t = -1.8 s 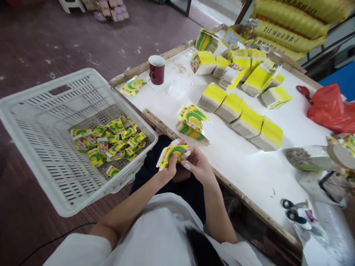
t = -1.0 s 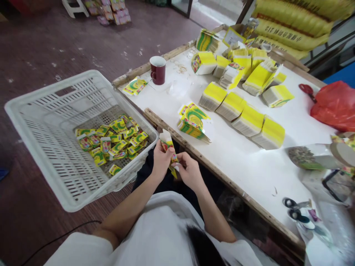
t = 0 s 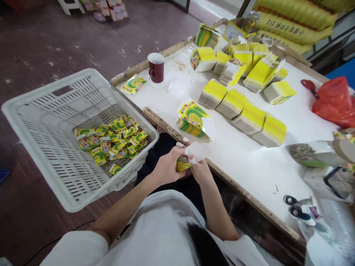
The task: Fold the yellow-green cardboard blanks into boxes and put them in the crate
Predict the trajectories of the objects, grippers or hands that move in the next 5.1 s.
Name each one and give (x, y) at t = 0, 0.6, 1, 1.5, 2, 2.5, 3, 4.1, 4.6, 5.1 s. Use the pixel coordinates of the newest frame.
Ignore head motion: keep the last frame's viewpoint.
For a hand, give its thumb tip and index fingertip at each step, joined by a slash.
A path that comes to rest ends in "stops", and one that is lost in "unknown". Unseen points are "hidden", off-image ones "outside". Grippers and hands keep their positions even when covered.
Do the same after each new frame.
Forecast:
yellow-green cardboard box blank: (184, 161) (180, 155) (181, 152) hidden hidden hidden hidden hidden hidden hidden
yellow-green cardboard box blank: hidden hidden (195, 114) (195, 115) (171, 142) (165, 148) (181, 151) (184, 152) (183, 153) (123, 142)
left hand: (186, 170)/(187, 156) (181, 165)/(179, 149) (183, 162)/(176, 145) (172, 147)/(174, 148) (174, 139)/(180, 138) (163, 138)/(172, 143) (148, 136)/(170, 132) (181, 163)/(182, 146) (183, 164)/(183, 147) (121, 141)/(139, 136)
right hand: (189, 153)/(180, 142) (186, 161)/(181, 153) (182, 161)/(192, 141) (199, 124)/(203, 123) (182, 154)/(186, 152) (167, 171)/(178, 159) (202, 153)/(193, 154) (188, 157)/(190, 140) (184, 162)/(186, 145) (201, 129)/(204, 127)

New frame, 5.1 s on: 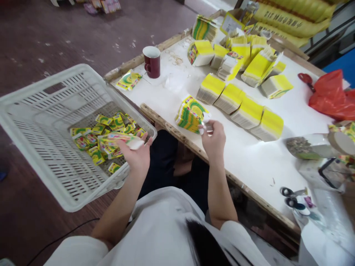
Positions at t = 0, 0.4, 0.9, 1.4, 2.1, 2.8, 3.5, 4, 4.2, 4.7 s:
yellow-green cardboard box blank: (194, 109) (194, 109) (167, 145) (166, 146) (173, 152) (179, 153) (180, 153) hidden hidden hidden
yellow-green cardboard box blank: hidden hidden hidden hidden hidden hidden hidden (193, 110) (193, 110) (164, 143)
left hand: (117, 139)/(135, 135) (158, 137)/(160, 137) (168, 143)/(173, 137) (165, 144)/(170, 140) (156, 149)/(166, 129) (182, 164)/(181, 145) (180, 163)/(181, 145) (127, 139)/(142, 138) (154, 139)/(156, 141) (164, 138)/(173, 137)
right hand: (198, 126)/(202, 124) (196, 122)/(203, 118) (180, 156)/(185, 154) (168, 165)/(179, 152) (190, 155)/(183, 158) (180, 155)/(177, 141) (182, 161)/(181, 152) (200, 122)/(204, 120) (196, 118)/(202, 118) (175, 158)/(180, 151)

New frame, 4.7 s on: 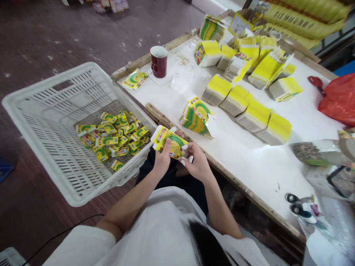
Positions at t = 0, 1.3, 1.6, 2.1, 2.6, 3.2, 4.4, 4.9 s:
yellow-green cardboard box blank: (170, 142) (185, 152) (189, 159) (188, 152) (182, 153) (186, 151) hidden hidden
yellow-green cardboard box blank: hidden hidden hidden hidden hidden (201, 109) (201, 109) (212, 108)
left hand: (171, 138)/(179, 137) (189, 164)/(185, 149) (188, 167)/(191, 151) (182, 162)/(184, 146) (180, 162)/(181, 147) (183, 162)/(185, 145) unknown
right hand: (180, 158)/(185, 151) (194, 154)/(210, 136) (191, 151)/(183, 141) (190, 154)/(194, 136) (182, 162)/(177, 148) (184, 158)/(190, 138) (202, 121)/(210, 118) (215, 124)/(221, 124)

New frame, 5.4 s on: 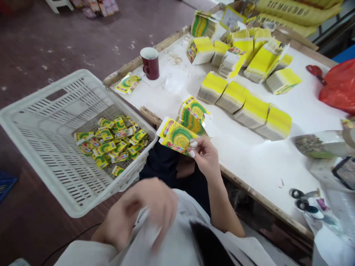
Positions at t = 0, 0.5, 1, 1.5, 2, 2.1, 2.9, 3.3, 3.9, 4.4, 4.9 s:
yellow-green cardboard box blank: (178, 137) (166, 154) (160, 157) (177, 149) (179, 160) (181, 163) (177, 155) (178, 156) hidden hidden hidden
yellow-green cardboard box blank: hidden hidden hidden hidden hidden hidden hidden (197, 111) (195, 111) (164, 148) (157, 150)
left hand: (161, 204)/(168, 205) (164, 153)/(174, 145) (160, 151)/(164, 148) (158, 151)/(161, 137) (182, 169)/(177, 145) (182, 170)/(180, 150) (174, 164)/(174, 148) (180, 166)/(176, 148) (158, 145)/(158, 144) (163, 146)/(170, 141) (144, 146)/(166, 144)
right hand: (188, 148)/(192, 147) (174, 165)/(179, 161) (163, 183)/(172, 167) (193, 156)/(189, 156) (190, 159)/(193, 143) (188, 157)/(181, 145) (184, 160)/(180, 149) (184, 163)/(182, 152) (198, 121)/(203, 118) (184, 152)/(187, 148) (168, 175)/(174, 167)

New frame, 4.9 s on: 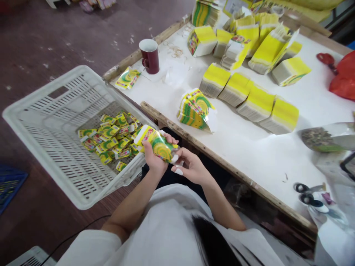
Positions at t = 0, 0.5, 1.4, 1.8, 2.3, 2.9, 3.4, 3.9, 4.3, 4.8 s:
yellow-green cardboard box blank: (157, 143) (170, 148) (182, 155) (180, 152) (181, 152) (171, 144) hidden hidden hidden hidden
yellow-green cardboard box blank: hidden hidden hidden hidden hidden (199, 103) (198, 103) (197, 104) (189, 111) (192, 109)
small stack of yellow-green cardboard blanks: (195, 110) (195, 110) (195, 110) (195, 110) (195, 110) (195, 110) (195, 110) (193, 111) (188, 114) (192, 115)
left hand: (144, 140)/(167, 139) (166, 141)/(165, 141) (184, 165)/(182, 148) (179, 162)/(179, 144) (178, 161)/(179, 139) (171, 155)/(160, 134) (161, 142)/(162, 141) (170, 146)/(169, 145) (169, 147)/(168, 145) (173, 147)/(172, 146)
right hand: (170, 169)/(176, 161) (182, 153)/(183, 152) (183, 154)/(176, 142) (184, 155)/(183, 143) (185, 156)/(179, 144) (184, 155)/(189, 136) (207, 114)/(207, 112) (193, 111)/(207, 92) (190, 124)/(193, 100) (201, 120)/(204, 116)

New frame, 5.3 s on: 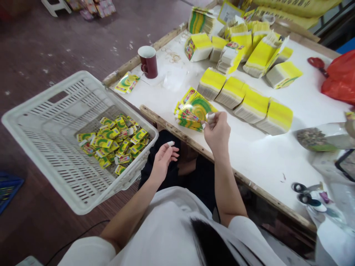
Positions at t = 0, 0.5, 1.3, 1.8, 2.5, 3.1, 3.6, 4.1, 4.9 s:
yellow-green cardboard box blank: (196, 108) (164, 145) (180, 161) (183, 155) (180, 156) (181, 154) hidden hidden hidden
yellow-green cardboard box blank: hidden (190, 112) (190, 112) (190, 112) (190, 112) (190, 112) (190, 112) (190, 108) (155, 153)
left hand: (172, 147)/(173, 143) (162, 142)/(171, 138) (165, 176)/(173, 145) (189, 168)/(179, 143) (181, 166)/(179, 144) (183, 164)/(180, 147) (138, 148)/(149, 144) (166, 148)/(168, 145) (153, 149)/(166, 150)
right hand: (202, 125)/(206, 120) (172, 160)/(177, 156) (195, 156)/(191, 161) (187, 153)/(184, 141) (184, 159)/(180, 143) (185, 162)/(184, 152) (200, 122)/(203, 117) (199, 117)/(206, 114) (166, 178)/(172, 166)

